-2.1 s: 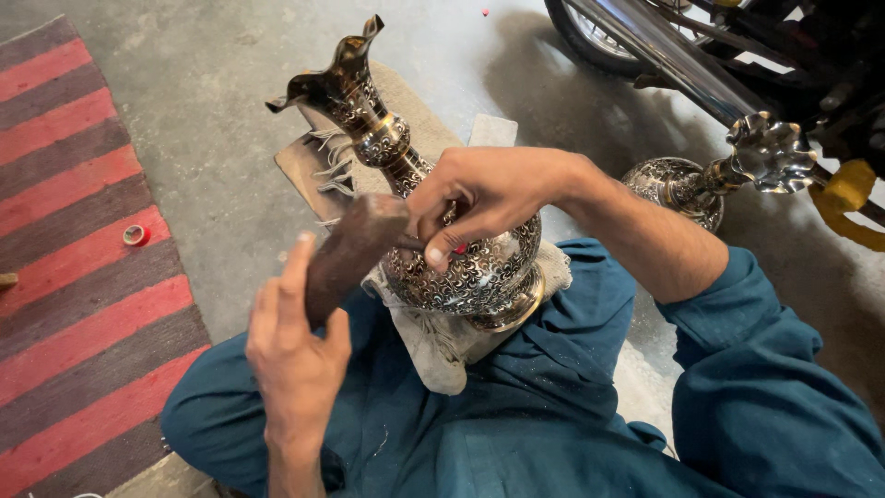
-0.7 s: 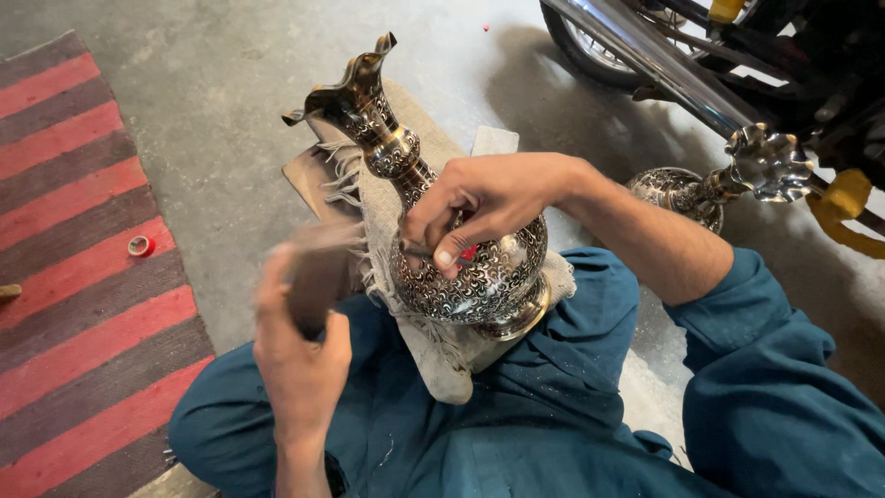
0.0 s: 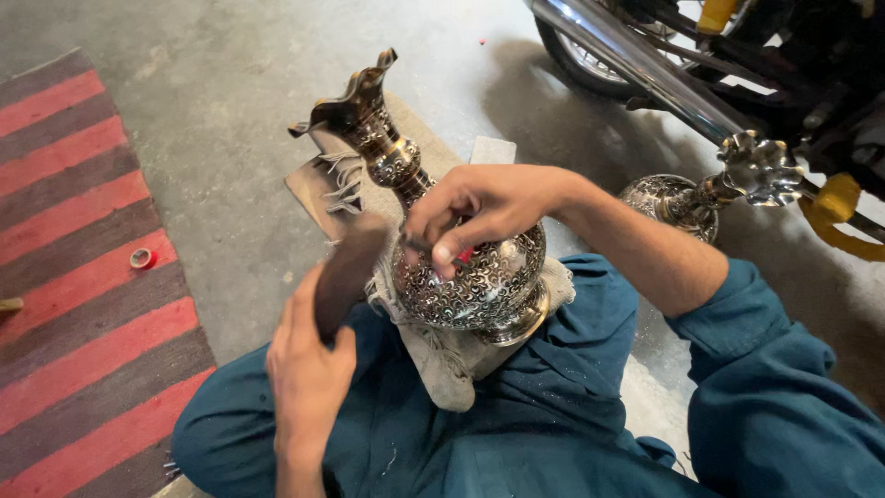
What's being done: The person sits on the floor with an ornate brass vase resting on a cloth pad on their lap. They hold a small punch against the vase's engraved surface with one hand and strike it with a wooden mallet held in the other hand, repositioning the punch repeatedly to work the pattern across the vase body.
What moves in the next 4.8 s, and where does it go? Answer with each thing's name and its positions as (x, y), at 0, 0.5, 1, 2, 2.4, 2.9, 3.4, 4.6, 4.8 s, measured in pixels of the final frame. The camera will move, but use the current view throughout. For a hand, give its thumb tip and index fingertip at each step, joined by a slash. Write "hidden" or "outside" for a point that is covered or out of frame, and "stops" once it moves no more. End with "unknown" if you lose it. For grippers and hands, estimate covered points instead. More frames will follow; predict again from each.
large engraved brass vase: (437, 241) (437, 241) (447, 231) (419, 222) stops
dark wooden mallet stick: (343, 281) (366, 340) (366, 340) (366, 340) (376, 363) (316, 329) (293, 292) (235, 273) (293, 277)
small metal punch: (422, 249) (538, 129) (502, 142) (551, 111) (421, 250) stops
left hand: (343, 326)/(312, 272) (347, 293)/(320, 266) (391, 82)/(369, 88) (352, 128)/(314, 95) (391, 403)/(366, 373) (361, 366)/(336, 343) (316, 325)/(283, 259) (299, 300)/(262, 233) (304, 300)/(293, 233)
right hand: (444, 256)/(412, 254) (536, 129)/(532, 115) (499, 117)/(489, 106) (542, 111)/(540, 106) (429, 268)/(406, 243) (424, 272)/(414, 249) stops

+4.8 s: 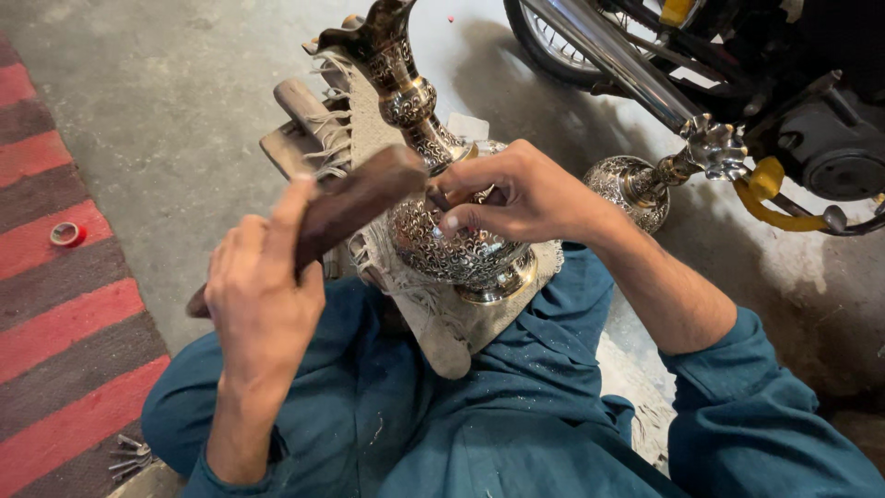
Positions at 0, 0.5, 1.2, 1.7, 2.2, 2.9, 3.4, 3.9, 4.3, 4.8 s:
dark wooden mallet stick: (321, 225) (318, 220) (320, 224) (294, 217) (340, 231) (302, 236) (342, 237) (358, 229) (298, 210) (354, 227)
left hand: (308, 262)/(303, 186) (321, 258)/(288, 176) (317, 267)/(290, 197) (330, 274)/(289, 206) (321, 271)/(317, 194) (321, 281)/(286, 229) (344, 292)/(311, 216) (336, 281)/(327, 186) (328, 267)/(278, 197) (322, 273)/(322, 192)

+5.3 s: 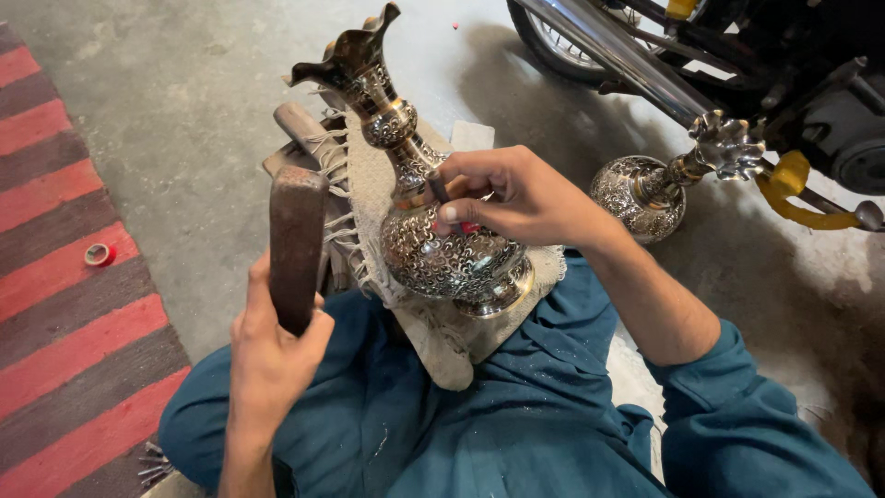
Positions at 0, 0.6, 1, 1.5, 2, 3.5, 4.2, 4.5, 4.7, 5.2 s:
dark wooden mallet stick: (295, 256) (305, 226) (305, 198) (315, 210) (311, 201) (305, 218) (313, 248) (306, 294) (348, 324) (367, 354)
small metal punch: (441, 195) (441, 194) (442, 200) (439, 198) (441, 196) (460, 178) (491, 167) (521, 154) (565, 164) (584, 252)
left hand: (318, 307)/(282, 245) (310, 291)/(277, 216) (308, 274)/(273, 189) (299, 255)/(305, 168) (303, 247)/(297, 162) (318, 287)/(281, 214) (336, 308)/(307, 265) (357, 326)/(328, 295) (384, 360)/(355, 324) (325, 252)/(289, 212)
right hand: (447, 216)/(431, 198) (444, 219)/(430, 190) (443, 225)/(434, 192) (443, 219)/(429, 187) (443, 217)/(426, 192) (465, 201)/(450, 182) (488, 187)/(473, 163) (513, 172)/(505, 144) (560, 177)/(556, 155) (585, 252)/(584, 238)

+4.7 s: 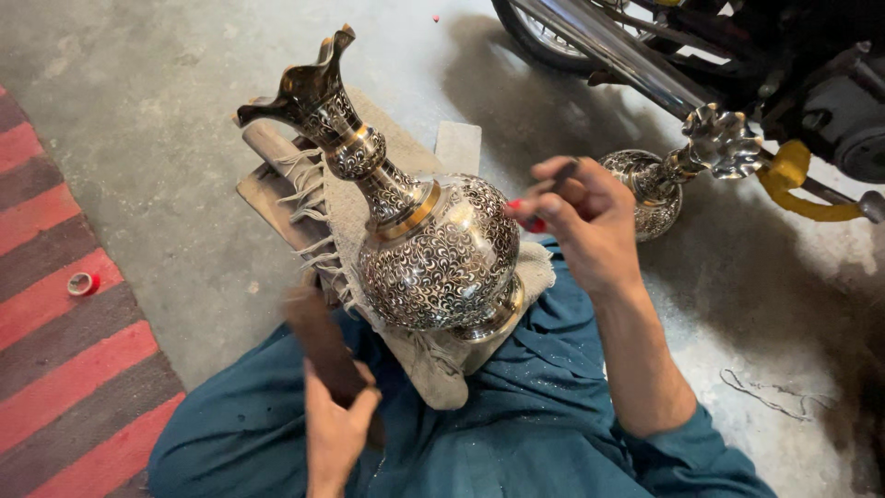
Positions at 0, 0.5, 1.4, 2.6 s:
large engraved brass vase: (411, 220) (411, 220) (419, 223) (393, 227)
dark wooden mallet stick: (332, 360) (351, 396) (351, 396) (280, 345)
small metal punch: (549, 184) (577, 263) (578, 220) (424, 239)
left hand: (375, 387)/(343, 352) (302, 287)/(262, 247) (338, 53)/(307, 58) (329, 394)/(310, 363)
right hand: (544, 198)/(539, 174) (578, 263)/(576, 248) (575, 218)/(583, 210) (422, 265)/(411, 227)

